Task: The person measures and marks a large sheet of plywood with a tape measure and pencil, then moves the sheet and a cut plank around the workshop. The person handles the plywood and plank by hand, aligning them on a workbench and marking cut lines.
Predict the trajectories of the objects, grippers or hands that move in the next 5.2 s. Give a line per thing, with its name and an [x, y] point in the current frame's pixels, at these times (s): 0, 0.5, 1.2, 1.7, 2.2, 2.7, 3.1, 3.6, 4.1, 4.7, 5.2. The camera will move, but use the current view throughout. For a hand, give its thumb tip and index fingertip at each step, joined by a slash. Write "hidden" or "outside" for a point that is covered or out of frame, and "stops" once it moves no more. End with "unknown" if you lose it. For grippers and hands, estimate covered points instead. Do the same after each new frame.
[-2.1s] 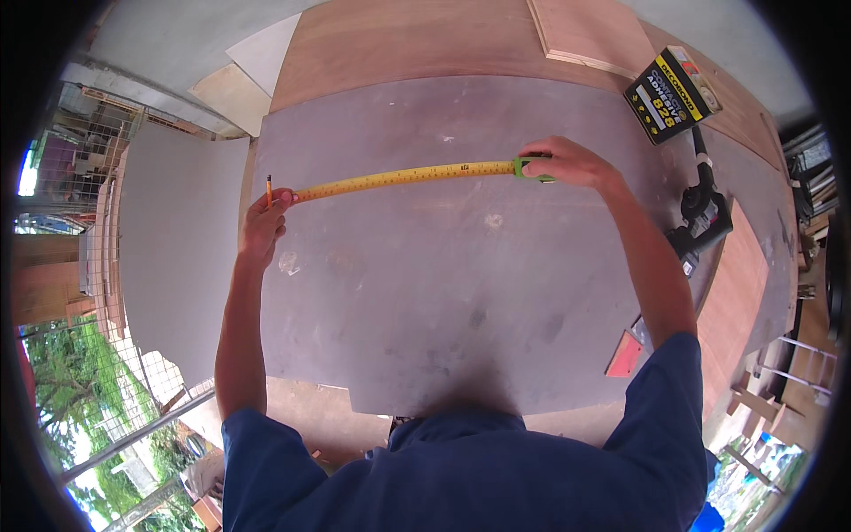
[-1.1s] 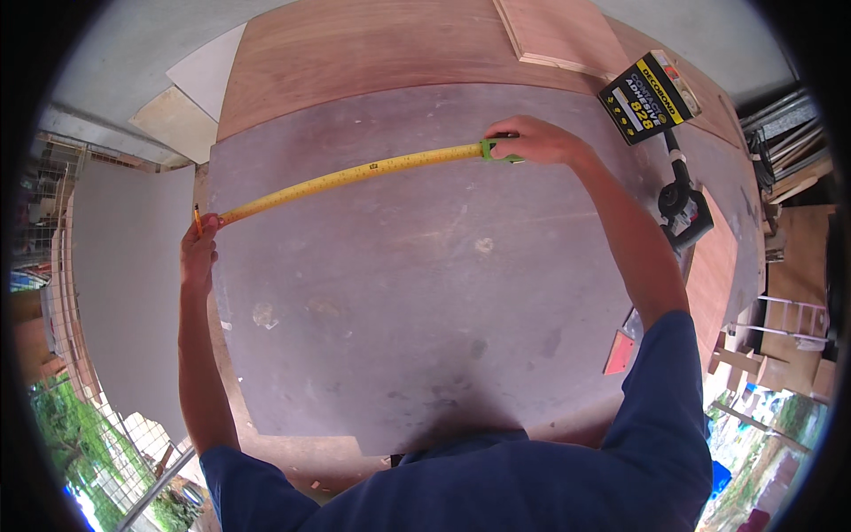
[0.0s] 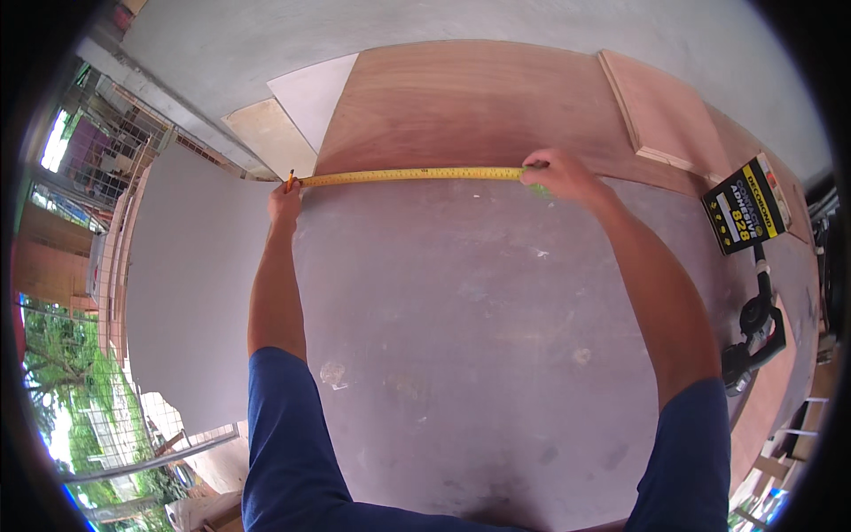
green tape measure with yellow blade: [536, 177] [533, 170] [540, 172] [590, 175] [625, 184] [628, 190] [635, 196] [625, 194] [631, 195] [621, 190] [620, 189]
orange pencil: [290, 182] [298, 177] [428, 160] [429, 167] [425, 169] [428, 172] [439, 176] [557, 204] [587, 232] [554, 166] [538, 178]
left hand: [299, 180]/[295, 182] [308, 178]/[302, 177] [430, 159]/[433, 150] [428, 166]/[431, 162] [425, 166]/[429, 158] [432, 166]/[432, 159] [438, 173]/[440, 149] [458, 172]/[450, 149] [480, 168]/[477, 163] [490, 169]/[490, 166] [487, 163]/[494, 159]
right hand: [524, 177]/[527, 172] [528, 183]/[530, 163] [532, 177]/[534, 163] [586, 178]/[582, 167] [619, 187]/[618, 180] [622, 198]/[623, 168] [440, 190]/[453, 168] [581, 205]/[574, 205] [607, 208]/[598, 215] [545, 159]/[533, 163] [523, 171]/[519, 171]

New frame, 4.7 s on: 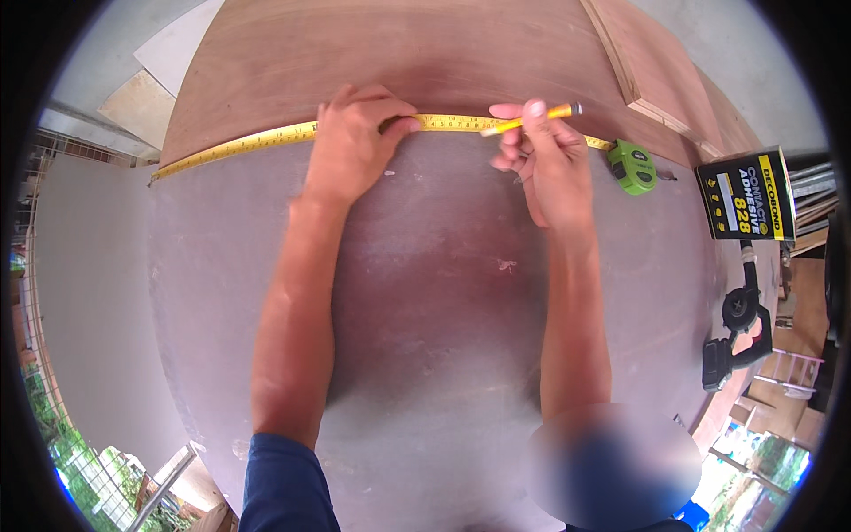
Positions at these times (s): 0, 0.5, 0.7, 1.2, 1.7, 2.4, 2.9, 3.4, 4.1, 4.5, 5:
orange pencil: [531, 120] [497, 135] [501, 136] [494, 135] [494, 134] [489, 139] [490, 133] [489, 135] [489, 135] [485, 133] [517, 125]
left hand: [414, 121]/[413, 116] [408, 113]/[420, 105] [405, 118]/[417, 109] [427, 121]/[428, 118] [425, 117]/[430, 115] [428, 121]/[434, 117] [425, 120]/[433, 116] stops
right hand: [517, 106]/[492, 113] [472, 124]/[465, 124] [474, 124]/[468, 129] [470, 132]/[465, 131] [473, 126]/[466, 126] [471, 132]/[463, 130] [471, 133]/[462, 131] [469, 131]/[462, 132] [468, 132]/[464, 137] [469, 133]/[461, 135] [501, 107]/[485, 120]

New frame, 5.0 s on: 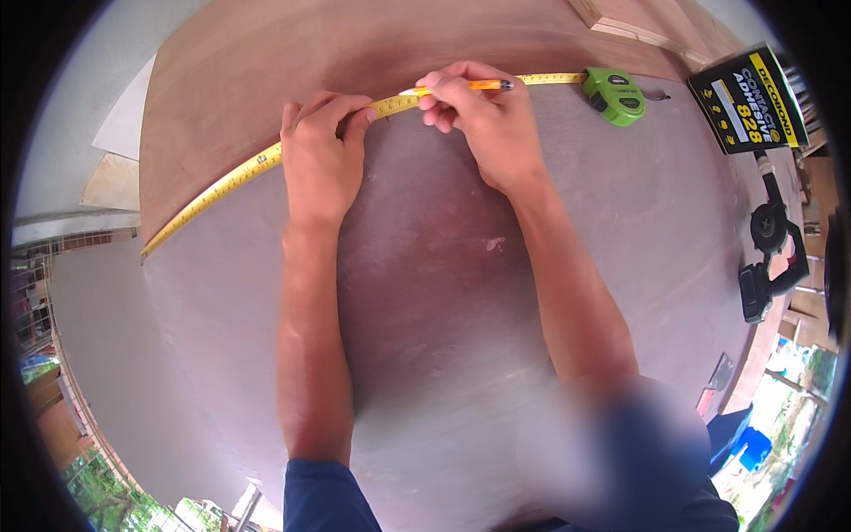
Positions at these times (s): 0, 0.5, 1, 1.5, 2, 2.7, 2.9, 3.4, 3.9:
green tape measure with yellow blade: [614, 96] [600, 90] [665, 292] [630, 478] [633, 479] [634, 467] [630, 462] [630, 469] [623, 482]
left hand: [363, 111]/[367, 105] [359, 97]/[357, 93] [394, 394]/[375, 406] [452, 521]/[441, 522] [453, 516]/[444, 514] [442, 504]/[432, 504] [440, 507]/[433, 507] [442, 511]/[435, 510] [451, 512]/[441, 513]
right hand: [435, 73]/[425, 93] [562, 93]/[580, 71] [639, 225]/[629, 218] [632, 428]/[629, 426] [636, 427]/[635, 425] [625, 445]/[629, 435] [624, 446]/[627, 439] [625, 451]/[624, 446] [622, 459]/[622, 452]

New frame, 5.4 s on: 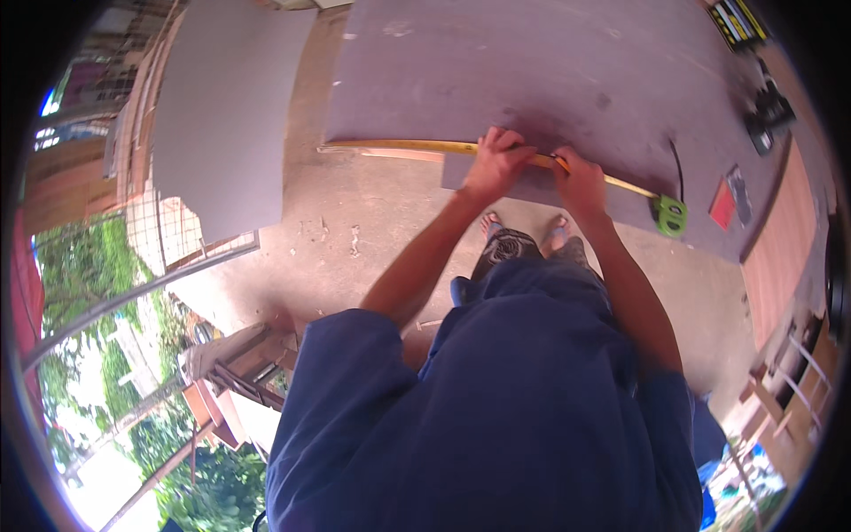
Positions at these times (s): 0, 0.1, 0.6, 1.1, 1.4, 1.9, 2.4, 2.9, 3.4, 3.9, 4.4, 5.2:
orange pencil: [560, 162] [564, 161] [568, 159] [567, 163] [599, 171] [573, 161] [578, 160] [608, 194] [572, 179] [568, 179] stops
left hand: [522, 159]/[529, 147] [495, 144]/[492, 126] [334, 144]/[327, 148] [317, 139]/[318, 139] [318, 139]/[315, 141] [321, 139]/[313, 133] [531, 161]/[534, 149] stops
right hand: [551, 162]/[556, 153] [551, 158]/[559, 154] [555, 159]/[565, 156] [554, 161]/[561, 155] [577, 172]/[586, 159] [560, 166]/[572, 164] [564, 169]/[580, 162] [601, 166]/[590, 188] [557, 180]/[565, 183] [555, 173]/[562, 179] stops

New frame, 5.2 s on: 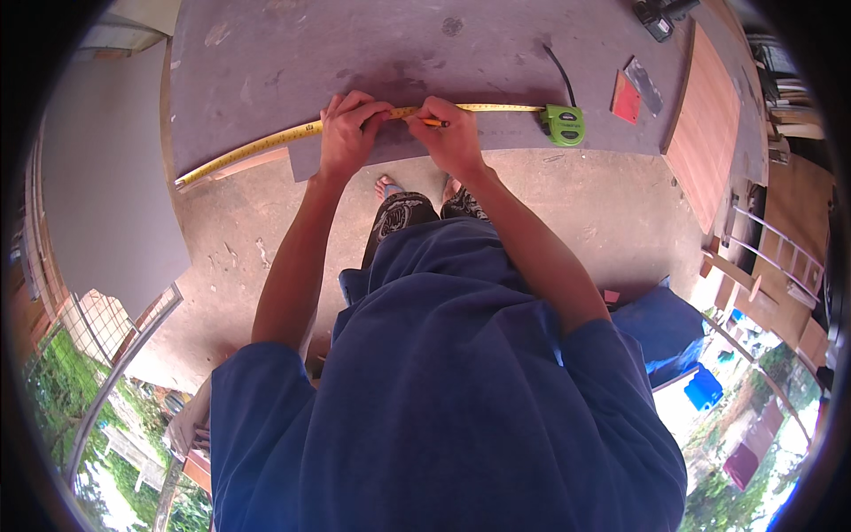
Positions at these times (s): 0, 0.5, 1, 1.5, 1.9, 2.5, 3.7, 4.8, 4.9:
green tape measure with yellow blade: [565, 125] [564, 124] [564, 126] [564, 125] [564, 124] [576, 123] [645, 103] [612, 17] [611, 18]
orange pencil: [428, 121] [429, 118] [432, 121] [436, 117] [434, 116] [517, 70] hidden hidden hidden
left hand: [383, 115]/[388, 106] [384, 114]/[388, 105] [386, 119]/[389, 111] [382, 117]/[387, 107] [383, 115]/[389, 106] [386, 115]/[388, 107] [475, 145]/[461, 149] [583, 100]/[575, 82] [578, 112]/[566, 96]
right hand: [412, 118]/[422, 122] [411, 118]/[421, 121] [414, 118]/[427, 123] [416, 117]/[428, 121] [415, 117]/[426, 120] [486, 84]/[499, 66] [630, 118]/[626, 99] [612, 48]/[629, 29] [666, 108]/[682, 106]

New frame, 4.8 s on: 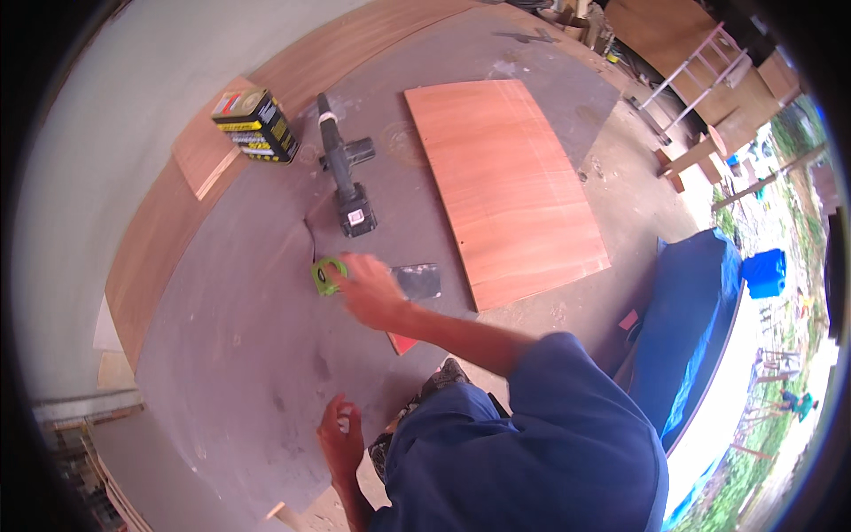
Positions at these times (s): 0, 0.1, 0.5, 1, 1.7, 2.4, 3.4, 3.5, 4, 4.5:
cut reddish plywood panel: [509, 190] [509, 190] [499, 186] [516, 184] [328, 199] [213, 418] [215, 415] [216, 419] [218, 418] [217, 409]
left hand: [355, 409]/[344, 396] [368, 406]/[357, 395] [463, 291]/[442, 283] [479, 219]/[474, 227] [297, 382]/[309, 394] [222, 482]/[231, 484] [219, 478]/[228, 477] [215, 478]/[223, 477] [214, 472]/[219, 466] [224, 473]/[232, 459]
right hand: [357, 294]/[345, 264] [441, 268]/[452, 240] [585, 227]/[594, 241] [618, 212]/[622, 233] [572, 317]/[561, 332] [280, 435]/[296, 435] [272, 434]/[286, 437] [269, 433]/[284, 436] [255, 422]/[282, 424] [298, 464]/[324, 464]

